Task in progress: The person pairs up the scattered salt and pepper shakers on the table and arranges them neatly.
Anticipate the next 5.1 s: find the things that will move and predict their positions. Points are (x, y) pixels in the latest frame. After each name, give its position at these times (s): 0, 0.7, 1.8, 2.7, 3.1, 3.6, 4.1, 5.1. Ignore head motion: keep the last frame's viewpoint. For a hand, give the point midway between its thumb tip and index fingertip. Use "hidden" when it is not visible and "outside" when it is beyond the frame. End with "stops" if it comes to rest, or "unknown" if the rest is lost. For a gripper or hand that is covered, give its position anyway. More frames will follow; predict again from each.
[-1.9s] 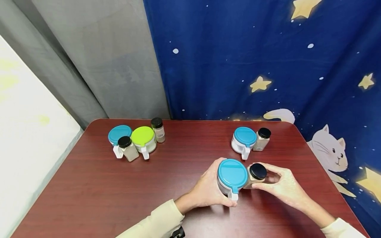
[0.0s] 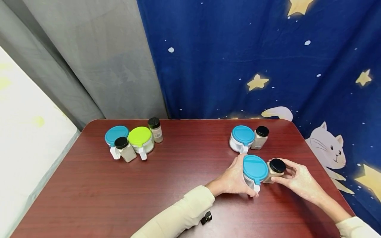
left hand: (251, 174) (250, 172) (230, 178) (205, 172) (194, 168) (175, 158) (147, 152) (139, 149)
right hand: (269, 169) (273, 163) (265, 167) (248, 181) (232, 187) (216, 193) (207, 184) (180, 160)

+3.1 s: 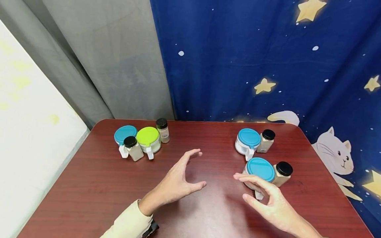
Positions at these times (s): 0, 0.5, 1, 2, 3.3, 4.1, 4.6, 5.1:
green-lidded seasoning pot with white handle: (149, 139) (149, 139) (149, 139) (149, 139) (153, 145) (154, 150) stops
slim round spice shaker with black cap: (163, 130) (163, 130) (163, 130) (163, 130) (163, 129) (165, 131) (168, 133) (170, 135)
left hand: (201, 167) (182, 158) (155, 151) (147, 149) (153, 156) (152, 157) (149, 152) (150, 154)
right hand: (239, 188) (223, 193) (214, 184) (187, 160) (161, 131) (162, 127) (164, 132) (167, 134)

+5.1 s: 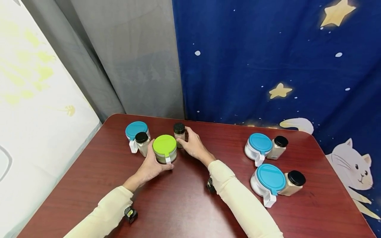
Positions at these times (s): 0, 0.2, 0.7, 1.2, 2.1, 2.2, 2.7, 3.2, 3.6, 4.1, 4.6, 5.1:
green-lidded seasoning pot with white handle: (165, 148) (165, 148) (165, 149) (167, 150) (177, 145) (179, 145) (185, 145) (193, 142) (198, 140) (203, 141) (208, 141) (213, 140)
slim round spice shaker with black cap: (180, 134) (180, 136) (181, 138) (182, 140) (194, 140) (197, 139) (203, 140) (210, 140) (215, 139) (220, 139) (224, 139) (229, 140)
left hand: (160, 152) (161, 152) (161, 152) (163, 154) (172, 149) (174, 148) (180, 147) (187, 144) (193, 143) (198, 144) (202, 144) (207, 143)
right hand: (176, 133) (177, 135) (177, 138) (177, 139) (188, 138) (191, 138) (197, 139) (204, 138) (210, 137) (215, 137) (219, 137) (224, 137)

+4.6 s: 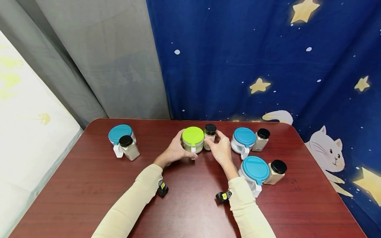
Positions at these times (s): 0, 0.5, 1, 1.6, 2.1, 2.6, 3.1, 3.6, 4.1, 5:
left hand: (189, 142) (194, 142) (195, 142) (195, 142) (193, 140) (190, 137) (184, 135) (177, 125) (166, 118) (127, 108)
right hand: (205, 134) (210, 134) (211, 134) (212, 135) (216, 131) (215, 127) (211, 127) (200, 124) (186, 126) (158, 140)

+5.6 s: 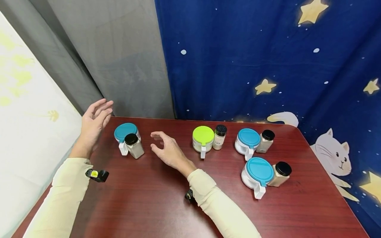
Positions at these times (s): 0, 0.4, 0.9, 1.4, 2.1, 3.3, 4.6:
blue-lidded seasoning pot with white handle: (126, 134) (126, 134) (126, 134) (126, 133) (126, 139) (126, 143) (127, 144)
square glass shaker with black cap: (134, 145) (134, 145) (134, 145) (132, 143) (142, 139) (144, 139) (145, 140)
left hand: (105, 104) (107, 116) (113, 126) (118, 130) (118, 137) (122, 146) (125, 146)
right hand: (147, 140) (137, 141) (128, 146) (127, 144) (139, 137) stops

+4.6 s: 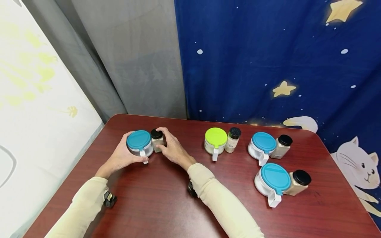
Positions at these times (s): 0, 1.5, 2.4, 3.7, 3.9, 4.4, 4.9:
blue-lidded seasoning pot with white handle: (139, 143) (149, 150) (153, 155) (165, 166) (167, 167) (173, 171) (182, 176)
square glass shaker with black cap: (158, 140) (168, 147) (173, 151) (185, 162) (188, 163) (194, 168) (204, 175)
left hand: (137, 145) (146, 152) (151, 157) (162, 166) (162, 166) (170, 175) (180, 180)
right hand: (152, 138) (162, 145) (167, 150) (179, 161) (182, 162) (189, 169) (198, 175)

